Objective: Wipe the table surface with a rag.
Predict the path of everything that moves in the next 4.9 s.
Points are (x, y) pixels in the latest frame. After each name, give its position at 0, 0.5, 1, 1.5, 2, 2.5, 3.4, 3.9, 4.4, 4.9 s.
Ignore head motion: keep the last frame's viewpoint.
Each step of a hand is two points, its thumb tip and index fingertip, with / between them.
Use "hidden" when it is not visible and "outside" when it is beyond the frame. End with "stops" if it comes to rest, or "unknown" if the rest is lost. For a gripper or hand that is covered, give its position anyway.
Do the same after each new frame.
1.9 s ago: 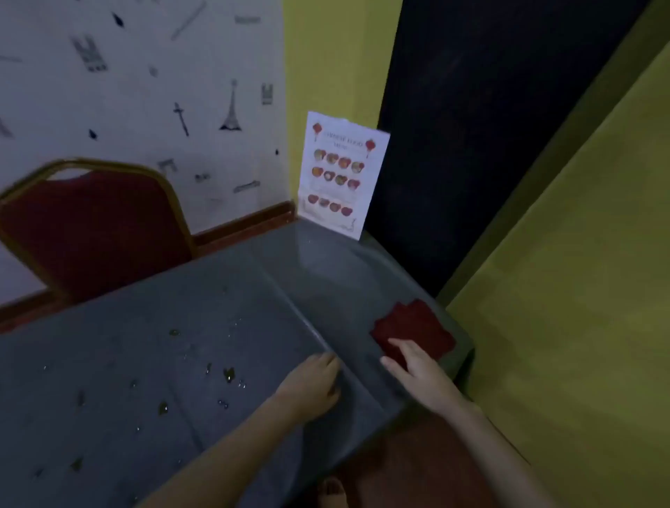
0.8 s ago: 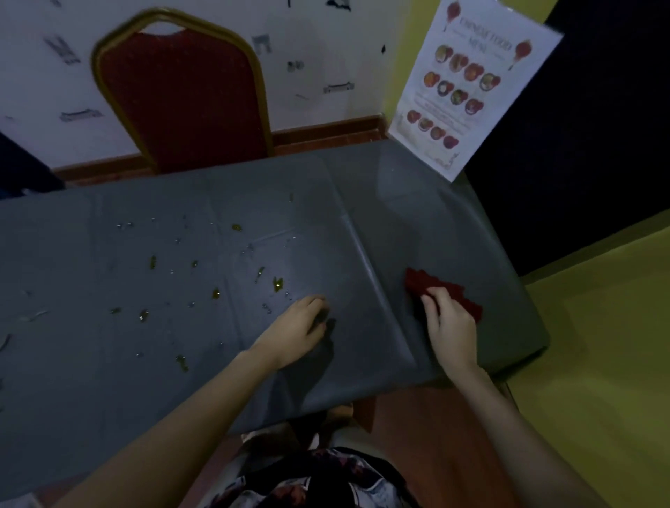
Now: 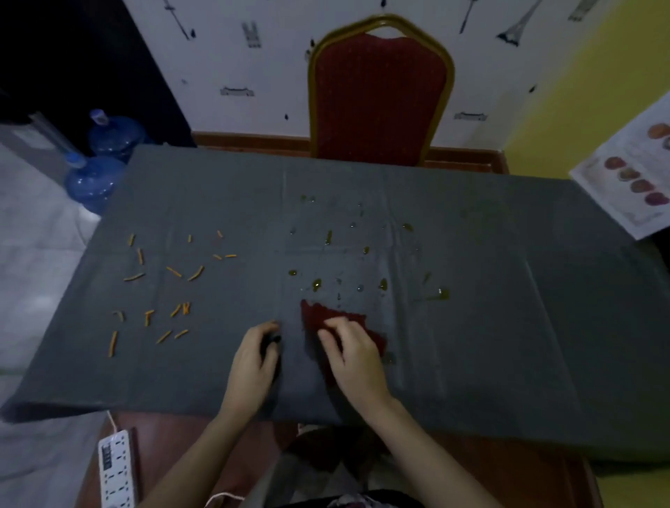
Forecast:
dark red rag: (341, 330) (326, 337) (431, 339) (410, 329) (371, 313) (355, 284) (365, 248) (352, 240) (299, 248) (268, 253)
left hand: (271, 345)/(277, 327) (267, 342)/(262, 324) (267, 343)/(260, 325) (272, 332)/(268, 323) (266, 301)/(261, 289) (266, 300)/(261, 288) (260, 302)/(250, 277) (261, 301)/(248, 274) (262, 302)/(248, 275) (262, 301)/(249, 279)
right hand: (322, 329)/(322, 324) (303, 364)/(295, 337) (413, 358)/(413, 330) (418, 355)/(396, 328) (373, 337)/(367, 316) (368, 296)/(358, 281) (365, 265)/(363, 253) (367, 252)/(352, 238) (321, 247)/(307, 246) (274, 270)/(264, 265)

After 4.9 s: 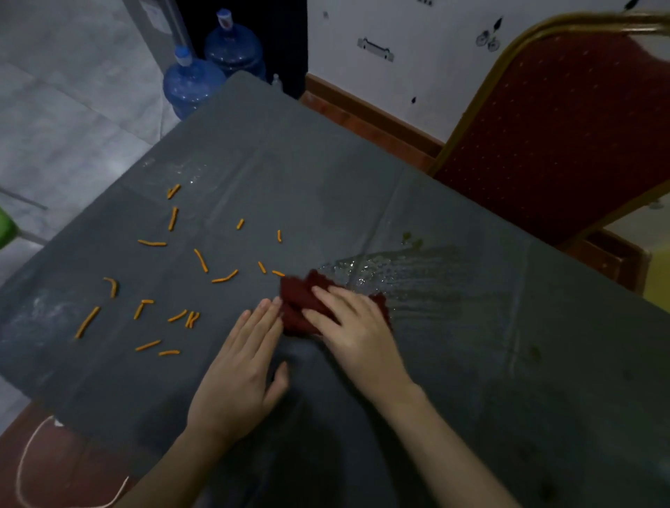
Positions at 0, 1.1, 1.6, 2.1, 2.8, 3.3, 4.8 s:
dark red rag: (325, 305) (383, 242) (445, 260) (464, 272) (516, 448) (596, 503) (509, 328)
left hand: (285, 360)/(282, 315) (283, 362)/(283, 314) (284, 363)/(284, 317) (285, 362)/(283, 319) (392, 440)/(395, 397) (341, 389)/(340, 343) (345, 382)/(343, 342)
right hand: (320, 323)/(310, 309) (377, 258)/(371, 238) (435, 280)/(435, 257) (457, 292)/(458, 269) (502, 473)/(510, 447) outside/(592, 504) (496, 345)/(503, 329)

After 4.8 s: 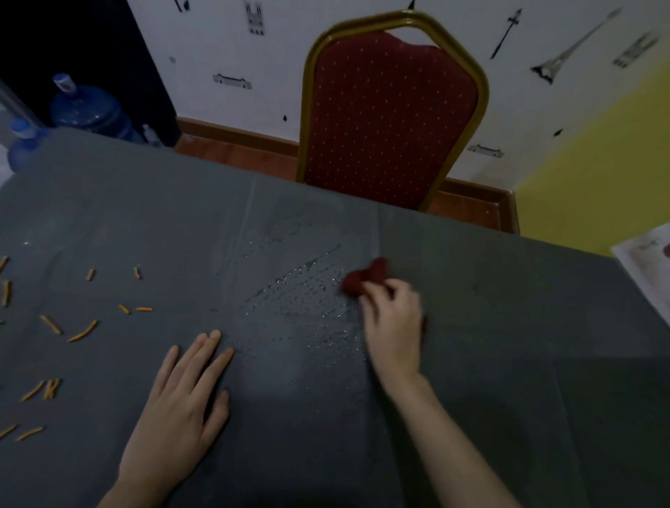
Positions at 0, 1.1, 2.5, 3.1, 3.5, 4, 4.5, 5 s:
dark red rag: (373, 283) (422, 265) (271, 221) (237, 291) (230, 279) (324, 213) (267, 310) (290, 345)
left hand: (230, 384)/(230, 350) (228, 382)/(229, 351) (227, 402)/(231, 352) (226, 402)/(229, 351) (224, 402)/(230, 350) (224, 401)/(229, 350) (225, 395)/(227, 348) (218, 401)/(221, 354)
right hand: (367, 301)/(369, 285) (416, 280)/(419, 266) (273, 237)/(269, 222) (239, 321)/(210, 307) (242, 291)/(212, 286) (333, 230)/(318, 207) (283, 321)/(252, 312) (304, 367)/(281, 343)

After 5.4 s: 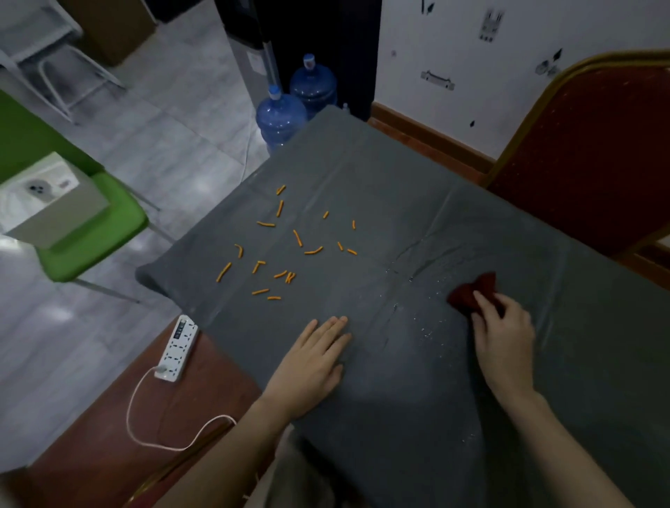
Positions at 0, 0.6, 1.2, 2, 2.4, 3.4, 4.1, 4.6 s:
dark red rag: (479, 299) (407, 285) (354, 227) (373, 239) (326, 208) (276, 195) (260, 254) (221, 298)
bunch of orange snack sticks: (286, 249) (286, 249) (286, 249) (286, 249) (286, 249) (274, 268) (244, 258) (265, 268)
left hand: (338, 366)/(346, 338) (218, 324)/(226, 316) (216, 249)/(222, 233) (216, 252)/(223, 235) (216, 250)/(222, 234) (216, 252)/(222, 234) (209, 248)/(219, 232) (198, 248)/(215, 231)
right hand: (479, 321)/(483, 296) (411, 311)/(410, 283) (346, 233)/(357, 220) (368, 251)/(377, 240) (322, 217)/(327, 206) (274, 197)/(274, 194) (263, 260)/(267, 255) (212, 302)/(202, 283)

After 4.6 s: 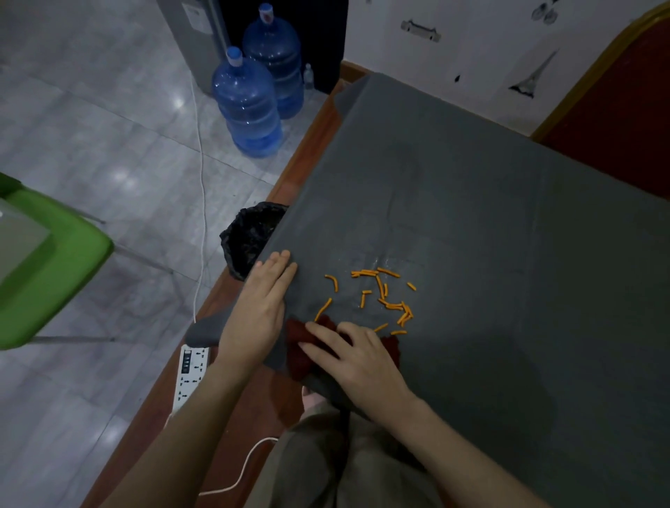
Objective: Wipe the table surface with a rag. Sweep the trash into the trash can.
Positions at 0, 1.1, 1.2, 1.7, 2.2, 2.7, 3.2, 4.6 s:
dark red rag: (335, 351) (492, 305) (484, 304) (416, 257) (363, 217) (374, 223) (399, 244) hidden
bunch of orange snack sticks: (375, 300) (392, 265) (392, 265) (379, 251) (337, 219) (329, 216) stops
left hand: (276, 290)/(290, 263) (286, 291)/(291, 266) (288, 291)/(291, 266) (287, 291)/(290, 266) (285, 294)/(291, 264) (287, 292)/(291, 264) (288, 299)/(293, 266) (228, 259)/(220, 257)
right hand: (322, 358)/(305, 338) (479, 318)/(494, 284) (465, 318)/(482, 280) (401, 260)/(419, 238) (351, 218)/(357, 190) (375, 230)/(373, 198) (409, 261)/(408, 236) (269, 279)/(278, 288)

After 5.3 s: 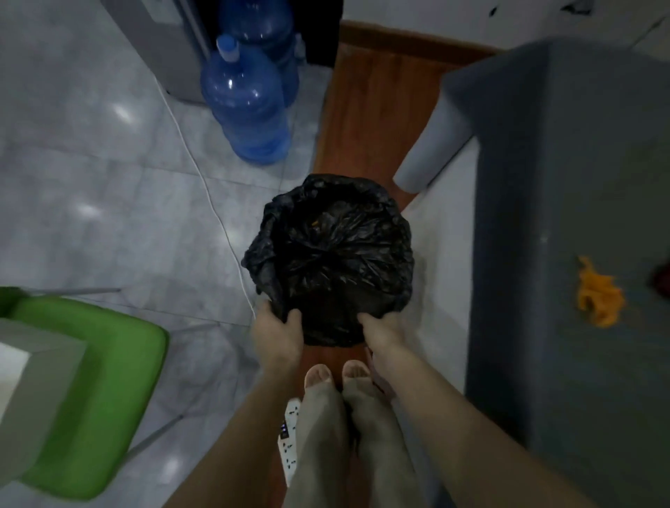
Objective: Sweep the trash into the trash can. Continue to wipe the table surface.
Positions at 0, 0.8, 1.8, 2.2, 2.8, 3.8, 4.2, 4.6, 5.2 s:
dark red rag: (662, 280) outside outside outside outside outside outside outside (648, 381)
trash can with black liner: (333, 260) (384, 290) (376, 301) (349, 311) (310, 278) (331, 289) (338, 291) stops
left hand: (292, 310)/(283, 309) (315, 349)/(303, 351) (316, 374)/(302, 376) (294, 392)/(289, 385) (273, 334)/(269, 332) (301, 330)/(304, 329) (366, 363)/(370, 366) (555, 381)/(538, 350) (592, 360)/(573, 304)
right hand: (359, 315)/(379, 309) outside outside (563, 415)/(541, 391) (357, 334)/(365, 326) (358, 317)/(369, 305) (448, 380)/(437, 359) outside outside/(650, 377)

